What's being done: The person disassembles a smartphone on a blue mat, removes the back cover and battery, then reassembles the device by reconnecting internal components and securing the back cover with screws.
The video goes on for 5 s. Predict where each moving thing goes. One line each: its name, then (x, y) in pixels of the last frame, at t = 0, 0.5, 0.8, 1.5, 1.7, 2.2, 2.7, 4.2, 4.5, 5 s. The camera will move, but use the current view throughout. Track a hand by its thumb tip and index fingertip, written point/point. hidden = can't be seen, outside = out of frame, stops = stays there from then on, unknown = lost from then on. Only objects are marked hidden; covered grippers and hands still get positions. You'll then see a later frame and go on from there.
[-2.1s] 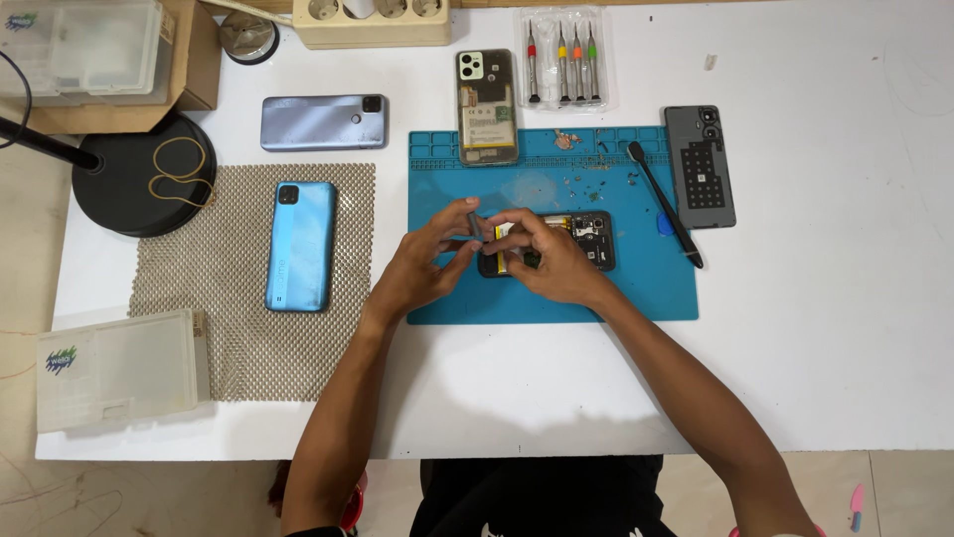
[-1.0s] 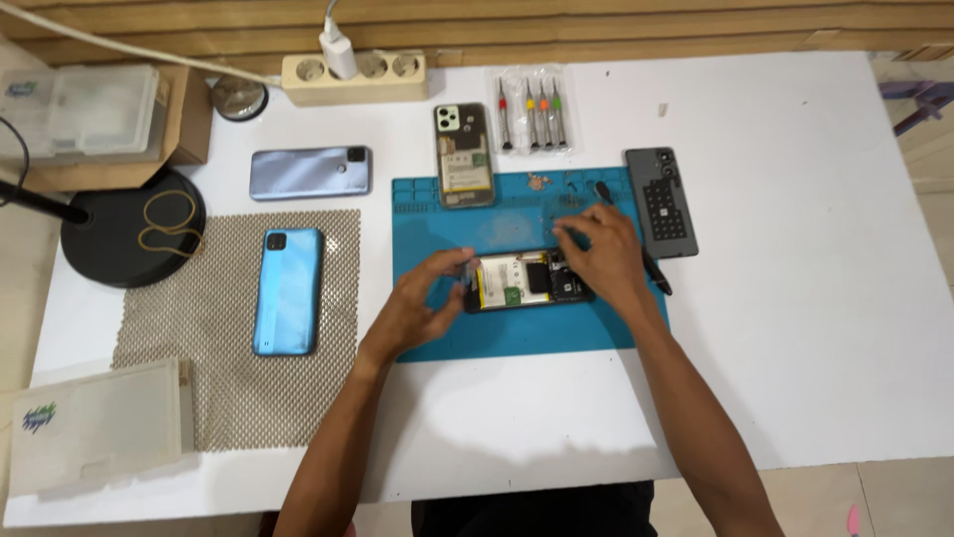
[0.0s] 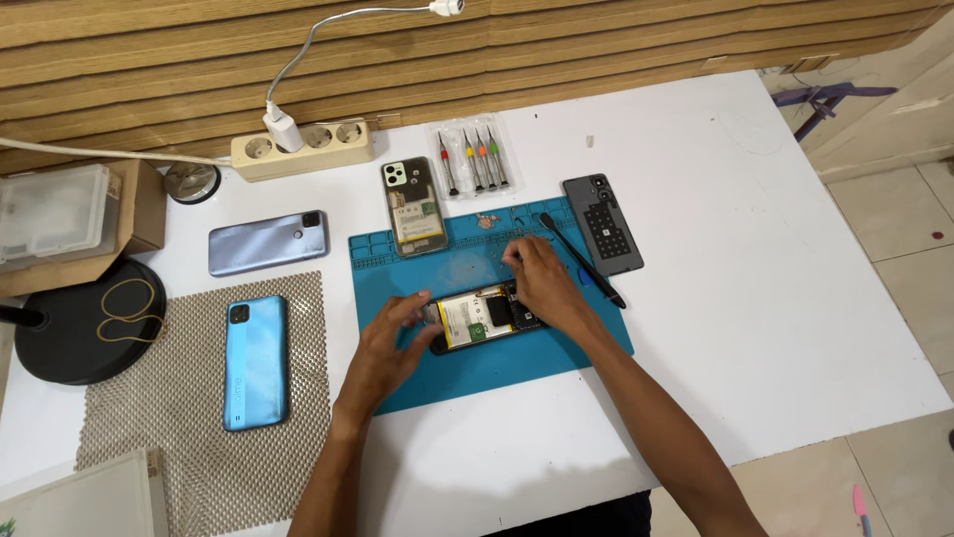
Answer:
small precision screwdriver: (429, 313) (427, 313) (429, 314) (428, 312) (428, 309) (399, 298) (405, 298) (412, 298) (420, 302) (423, 304)
left hand: (438, 334)/(427, 289) (436, 331)/(424, 287) (437, 332)/(426, 287) (438, 329)/(427, 288) (439, 334)/(423, 287) (421, 310)/(369, 272) (424, 310)/(374, 270) (433, 318)/(386, 273) (440, 320)/(399, 278) (440, 324)/(404, 277)
right hand: (509, 262)/(511, 258) (472, 305)/(473, 297) (465, 328)/(462, 310) (462, 332)/(455, 320) (462, 330)/(455, 317) (452, 332)/(449, 313) stops

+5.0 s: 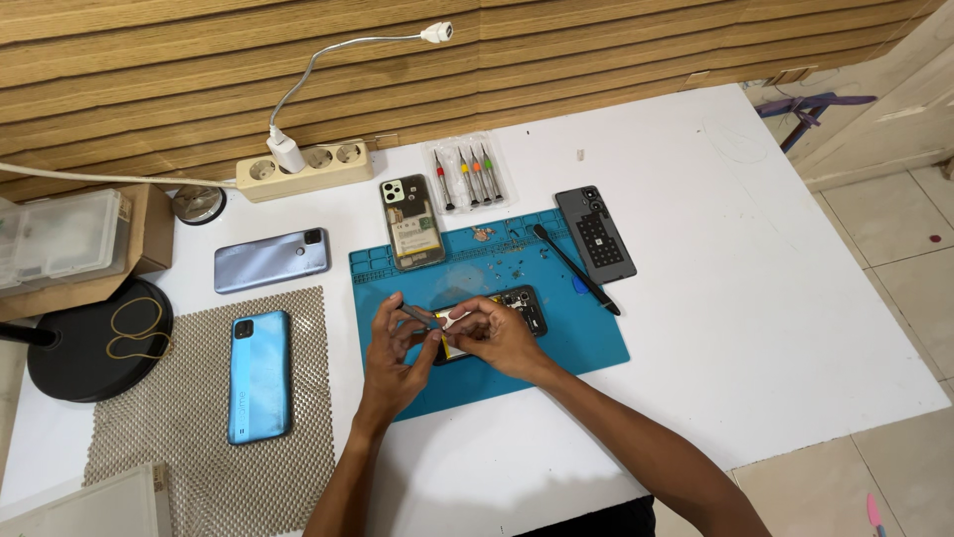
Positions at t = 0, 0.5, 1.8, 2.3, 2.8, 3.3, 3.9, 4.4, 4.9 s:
small precision screwdriver: (419, 316) (427, 319) (426, 317) (429, 321) (432, 321) (434, 322) (434, 319) (439, 326) (441, 324)
left hand: (436, 336)/(400, 290) (437, 336)/(414, 293) (432, 337)/(418, 292) (434, 338)/(423, 294) (433, 339)/(428, 297) (433, 339)/(431, 298) (430, 335)/(430, 295) (452, 343)/(438, 307) (442, 333)/(435, 302)
right hand: (450, 341)/(450, 321) (447, 342)/(447, 322) (468, 343)/(444, 310) (468, 344)/(442, 309) (466, 341)/(448, 306) (465, 342)/(447, 306) (457, 345)/(452, 305) (447, 345)/(439, 295) (440, 352)/(429, 287)

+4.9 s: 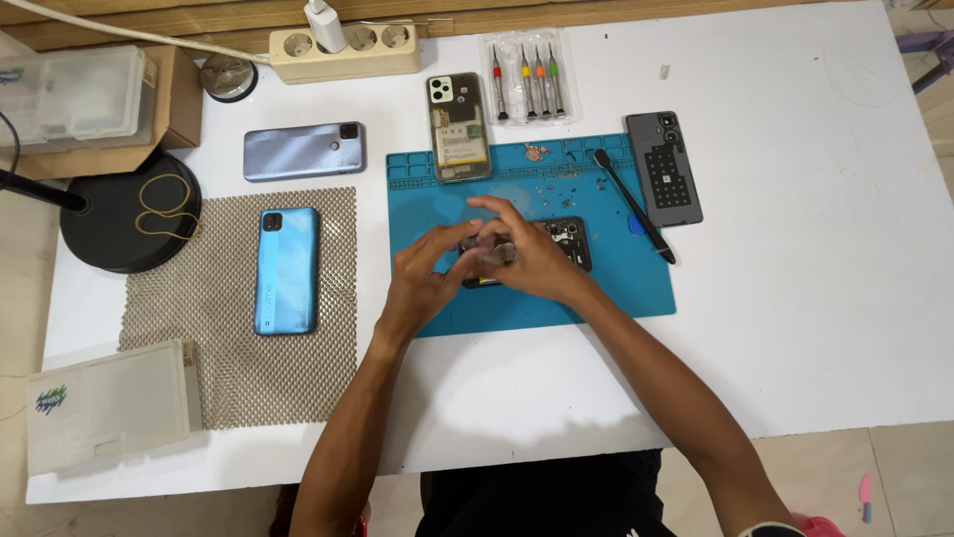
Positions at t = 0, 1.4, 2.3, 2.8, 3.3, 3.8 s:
right hand: (473, 273)/(470, 201) (531, 207)/(533, 193) (580, 207)/(583, 203) (583, 207)/(584, 204) (585, 214)/(586, 207) (551, 242)/(548, 225)

